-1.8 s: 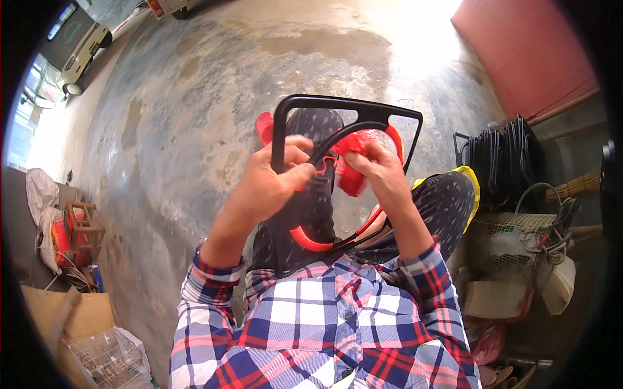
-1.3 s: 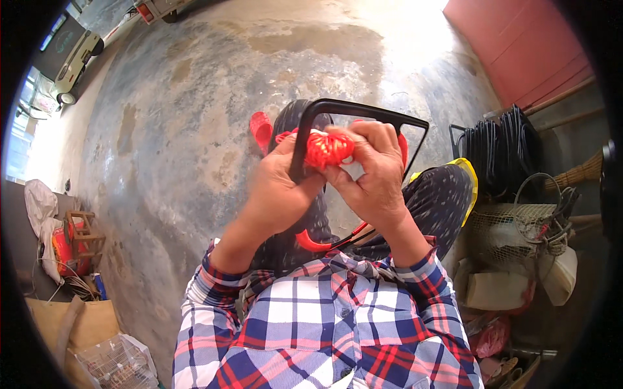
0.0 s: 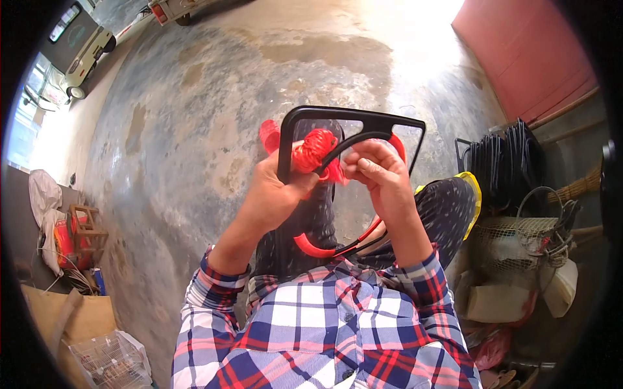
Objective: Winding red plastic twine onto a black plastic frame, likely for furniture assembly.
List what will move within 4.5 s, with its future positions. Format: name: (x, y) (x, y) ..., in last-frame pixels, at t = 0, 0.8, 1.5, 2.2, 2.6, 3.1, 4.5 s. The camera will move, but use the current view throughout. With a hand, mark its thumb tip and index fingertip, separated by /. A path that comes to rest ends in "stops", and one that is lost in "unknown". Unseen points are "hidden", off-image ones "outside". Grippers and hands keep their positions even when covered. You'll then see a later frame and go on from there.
black plastic frame with inner ring: (349, 180) (339, 179) (340, 185) (331, 179) (341, 182) (351, 187) (343, 180)
bundle of red plastic twine: (316, 154) (397, 128) (391, 181) (324, 132) (344, 133) (361, 137) (407, 150)
left hand: (317, 176)/(318, 156) (318, 166)/(314, 168) (315, 158)/(314, 168) (321, 158)/(316, 152) (336, 161)/(330, 152) (347, 164)/(343, 153) (306, 169)/(304, 169)
right hand: (359, 158)/(354, 145) (449, 126)/(427, 104) (405, 159)/(394, 155) (369, 151)/(362, 144) (400, 121)/(391, 105) (444, 75)/(419, 35) (439, 133)/(417, 107)

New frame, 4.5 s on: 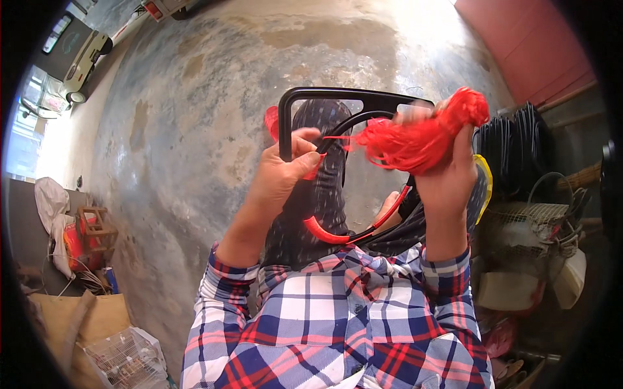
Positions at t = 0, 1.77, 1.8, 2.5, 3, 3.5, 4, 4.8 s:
black plastic frame with inner ring: (355, 167) (359, 170) (359, 170) (359, 168) (383, 176) (383, 180) (366, 170) (325, 155)
bundle of red plastic twine: (423, 136) (329, 152) (328, 151) (368, 162) (343, 160) (343, 168) (328, 152) (384, 185)
left hand: (317, 156)/(315, 156) (309, 155)/(330, 156) (308, 154)/(331, 157) (309, 156)/(337, 178) (316, 146)/(351, 161) (326, 154)/(356, 162) (326, 162)/(337, 160) (272, 149)/(298, 161)
right hand: (457, 120)/(433, 91) (345, 184)/(352, 150) (344, 181)/(352, 148) (374, 166)/(383, 155) (378, 172)/(370, 140) (369, 190)/(356, 150) (340, 195)/(361, 144) (387, 174)/(389, 166)

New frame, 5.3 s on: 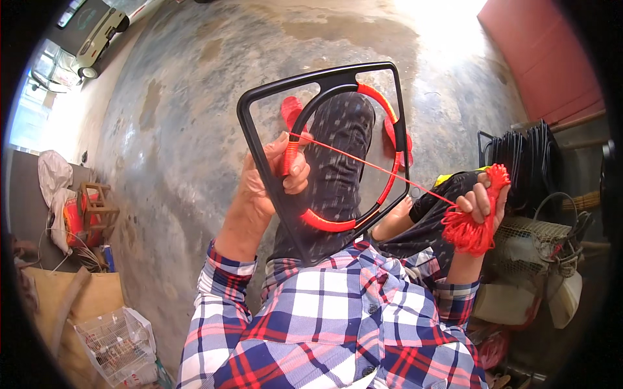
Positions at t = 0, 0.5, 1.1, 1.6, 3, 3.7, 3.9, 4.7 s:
black plastic frame with inner ring: (331, 152) (334, 155) (402, 168) (377, 162) (380, 157) (391, 163) (367, 156) (363, 147)
bundle of red plastic twine: (479, 212) (436, 206) (362, 136) (346, 148) (384, 161) (365, 147) (450, 138) (386, 174)
left hand: (280, 132)/(307, 142) (284, 139)/(307, 157) (337, 153)/(376, 171) (337, 157)/(350, 151) (331, 157)/(351, 152) (348, 157)/(364, 152) (295, 135)/(339, 139) (317, 150)/(333, 138)
right hand: (507, 186)/(491, 182) (442, 177)/(436, 172) (370, 158)/(367, 124) (373, 196)/(384, 147) (381, 159)/(391, 148) (376, 181)/(391, 138) (503, 153)/(483, 118) (384, 177)/(395, 159)

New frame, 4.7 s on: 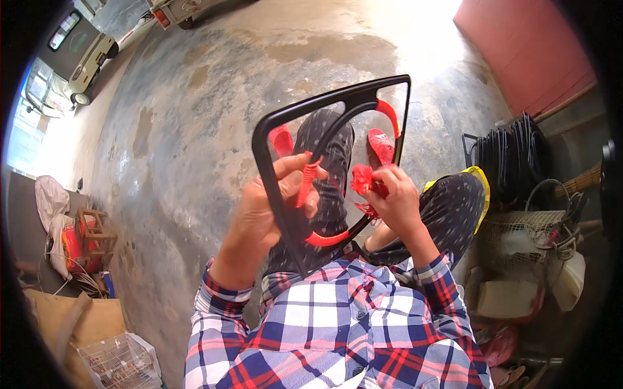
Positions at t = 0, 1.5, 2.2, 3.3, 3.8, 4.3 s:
black plastic frame with inner ring: (338, 163) (322, 170) (373, 182) (350, 172) stops
bundle of red plastic twine: (368, 187) (381, 199) (328, 191) (307, 178) (307, 174) (444, 138)
left hand: (295, 170)/(310, 158) (276, 169)/(300, 177) (287, 158)/(336, 152) (272, 164)/(310, 160) (297, 166)/(313, 164) (286, 167)/(326, 152)
right hand: (366, 189)/(375, 172) (378, 185)/(380, 183) (380, 184)/(368, 158) (456, 387)/outside (361, 218)/(364, 177) (497, 144)/(477, 119)

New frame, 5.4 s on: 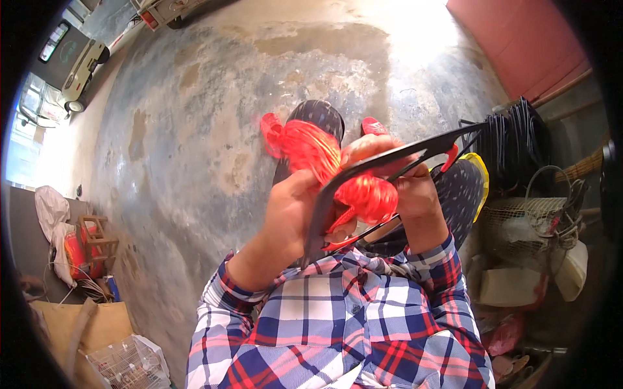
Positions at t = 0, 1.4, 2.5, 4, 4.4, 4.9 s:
black plastic frame with inner ring: (380, 185) (373, 172) (327, 158) (328, 156) (316, 159) (340, 161)
bundle of red plastic twine: (336, 170) (340, 135) (393, 172) (394, 162) (381, 179) (349, 166)
left hand: (308, 154)/(357, 171) (331, 162)/(356, 161) (270, 150)/(301, 150) (274, 158)/(302, 149) (280, 149)/(308, 163) (302, 171)/(333, 170)
right hand: (380, 183)/(363, 153) (356, 127)/(343, 113) (398, 161)/(407, 147) (438, 144)/(417, 123) (399, 160)/(392, 145) (342, 159)/(351, 142)

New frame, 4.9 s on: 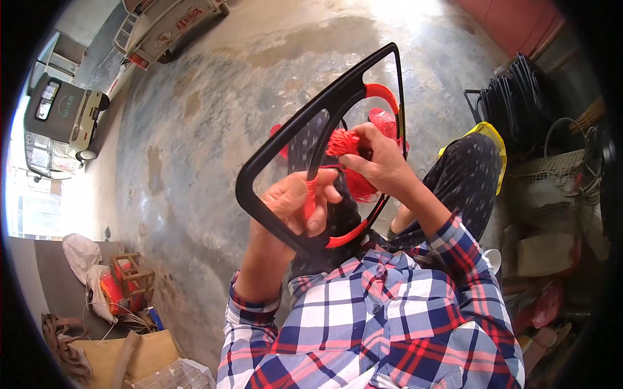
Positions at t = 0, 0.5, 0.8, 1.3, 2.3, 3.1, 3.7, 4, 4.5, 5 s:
black plastic frame with inner ring: (333, 163) (383, 180) (330, 157) (317, 157) (378, 174) (330, 165) (300, 166) (313, 162) (357, 173) (338, 155)
bundle of red plastic twine: (352, 163) (333, 191) (298, 173) (442, 123) (328, 155) (382, 119) (408, 182) (367, 176) (323, 182) (272, 178)
left hand: (295, 181)/(329, 174) (296, 176)/(349, 167) (293, 182)/(309, 156) (250, 180)/(285, 154) (314, 179)/(352, 166) (290, 174)/(311, 152) (257, 180)/(290, 174) (281, 177)/(296, 155) (287, 181)/(326, 164) (257, 196)/(270, 187)
right hand: (344, 158)/(351, 138) (345, 184)/(306, 161) (348, 187)/(340, 143) (477, 103)/(449, 90) (345, 152)/(319, 145) (453, 98)/(415, 77) (397, 165)/(403, 157) (360, 167)/(368, 154) (353, 157)/(336, 149) outside

